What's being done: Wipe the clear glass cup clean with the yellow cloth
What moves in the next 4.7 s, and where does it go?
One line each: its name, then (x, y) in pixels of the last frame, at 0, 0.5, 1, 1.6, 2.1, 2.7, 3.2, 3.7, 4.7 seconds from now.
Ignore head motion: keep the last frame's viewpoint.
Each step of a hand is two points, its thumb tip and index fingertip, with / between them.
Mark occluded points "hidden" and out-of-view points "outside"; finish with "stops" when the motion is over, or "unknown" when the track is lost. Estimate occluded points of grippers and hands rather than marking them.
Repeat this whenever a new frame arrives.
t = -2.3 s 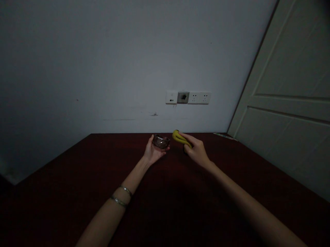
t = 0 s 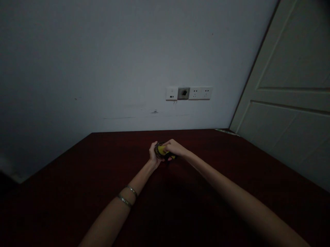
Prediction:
clear glass cup: (161, 152) (165, 147) (164, 156) (166, 152) (160, 144) (157, 144) (161, 146) (159, 145) (162, 149)
yellow cloth with black trim: (166, 151) (176, 137) (170, 148) (174, 149) (167, 146) (166, 145) (167, 147) (163, 150) (169, 148)
left hand: (157, 142)/(164, 147) (162, 139)/(172, 144) (166, 141)/(172, 155) (167, 142)/(171, 152) (157, 136)/(165, 138) (153, 136)/(163, 136) (159, 137)/(163, 138) (157, 137)/(163, 136) (163, 141)/(168, 143)
right hand: (165, 152)/(160, 153) (179, 139)/(171, 133) (174, 161)/(163, 158) (178, 158)/(165, 154) (163, 158)/(159, 145) (165, 153)/(157, 147) (166, 154)/(158, 148) (161, 154)/(157, 147) (168, 156)/(160, 152)

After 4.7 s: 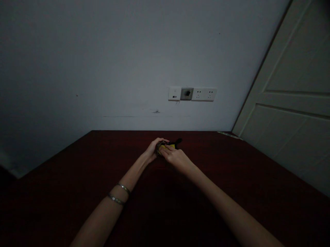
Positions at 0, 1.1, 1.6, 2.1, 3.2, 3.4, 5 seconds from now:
yellow cloth with black trim: (169, 147) (170, 143) (170, 145) (163, 149) (177, 135) (167, 146) (185, 135)
left hand: (163, 139)/(168, 142) (155, 130)/(166, 131) (163, 136)/(167, 142) (159, 133)/(165, 136) (161, 135)/(170, 146) (163, 138)/(172, 151) (159, 138)/(166, 144)
right hand: (167, 156)/(160, 151) (169, 153)/(161, 147) (168, 154)/(161, 149) (165, 158)/(157, 147) (180, 141)/(170, 131) (172, 155)/(160, 151) (189, 131)/(183, 131)

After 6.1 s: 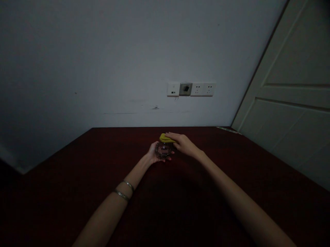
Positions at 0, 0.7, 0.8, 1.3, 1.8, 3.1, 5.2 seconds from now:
clear glass cup: (163, 150) (163, 151) (163, 151) (161, 150) (162, 150) (159, 136) (159, 138)
yellow cloth with black trim: (168, 139) (163, 140) (163, 141) (163, 140) (167, 143) (187, 128) (163, 141)
left hand: (162, 141)/(171, 147) (162, 143)/(171, 148) (162, 143)/(170, 148) (159, 143)/(167, 146) (159, 143)/(166, 146) (155, 131)/(164, 130) (153, 134)/(159, 132)
right hand: (174, 142)/(164, 135) (167, 148)/(158, 142) (168, 148)/(158, 142) (171, 148)/(160, 141) (171, 152)/(164, 144) (190, 129)/(184, 124) (169, 153)/(159, 141)

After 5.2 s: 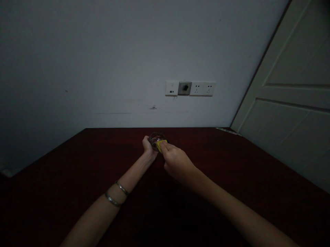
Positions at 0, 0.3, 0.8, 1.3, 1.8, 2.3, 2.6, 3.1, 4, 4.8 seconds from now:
clear glass cup: (157, 141) (156, 140) (154, 138) (161, 139) (162, 140) (165, 140) (165, 141) (161, 143) (155, 140) (159, 138)
yellow cloth with black trim: (162, 145) (172, 140) (174, 142) (171, 145) (174, 143) (179, 138) (174, 137) (167, 137) (158, 148) (171, 143)
left hand: (150, 137)/(157, 134) (149, 137)/(157, 135) (148, 134)/(155, 132) (153, 133)/(160, 133) (156, 135)/(162, 135) (159, 136)/(165, 135) (157, 136)/(165, 136) (155, 133)/(162, 136) (150, 134)/(156, 134) (151, 132)/(158, 131)
right hand: (170, 159)/(158, 145) (180, 147)/(170, 138) (179, 146)/(170, 133) (169, 145)/(169, 135) (172, 142)/(171, 135) (178, 138)/(177, 128) (179, 142)/(169, 130) (180, 149)/(163, 135) (168, 159)/(153, 143) (171, 144)/(170, 132)

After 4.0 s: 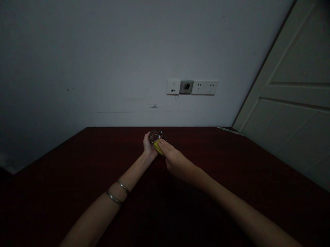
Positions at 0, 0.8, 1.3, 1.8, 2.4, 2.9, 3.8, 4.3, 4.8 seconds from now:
clear glass cup: (157, 139) (160, 137) (166, 137) (164, 140) (159, 139) (158, 137) (164, 145) (162, 139) (161, 143)
yellow cloth with black trim: (159, 147) (173, 142) (179, 139) (174, 136) (166, 136) (160, 143) (164, 138) (160, 145) (165, 149)
left hand: (151, 132)/(157, 133) (153, 131)/(159, 130) (159, 132)/(164, 129) (159, 133)/(163, 133) (154, 133)/(158, 132) (154, 133)/(159, 132) (161, 136)/(165, 137) (159, 134)/(164, 133) (160, 135)/(166, 137)
right hand: (169, 158)/(154, 141) (172, 143)/(171, 130) (178, 139)/(177, 128) (179, 142)/(169, 129) (174, 152)/(162, 136) (169, 156)/(156, 141) (172, 150)/(158, 135) (176, 156)/(157, 148) (179, 157)/(160, 156)

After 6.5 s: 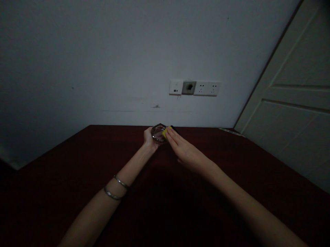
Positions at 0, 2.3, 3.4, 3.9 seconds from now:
clear glass cup: (159, 133) (156, 137) (160, 140) (161, 136)
yellow cloth with black trim: (167, 133) (161, 138) (160, 135) (162, 142)
left hand: (155, 128)/(161, 126) (151, 132)/(155, 130) (159, 132)/(161, 134) (158, 132)/(162, 132)
right hand: (181, 152)/(164, 133) (172, 157)/(159, 140) (173, 153)/(157, 136) (171, 153)/(158, 146)

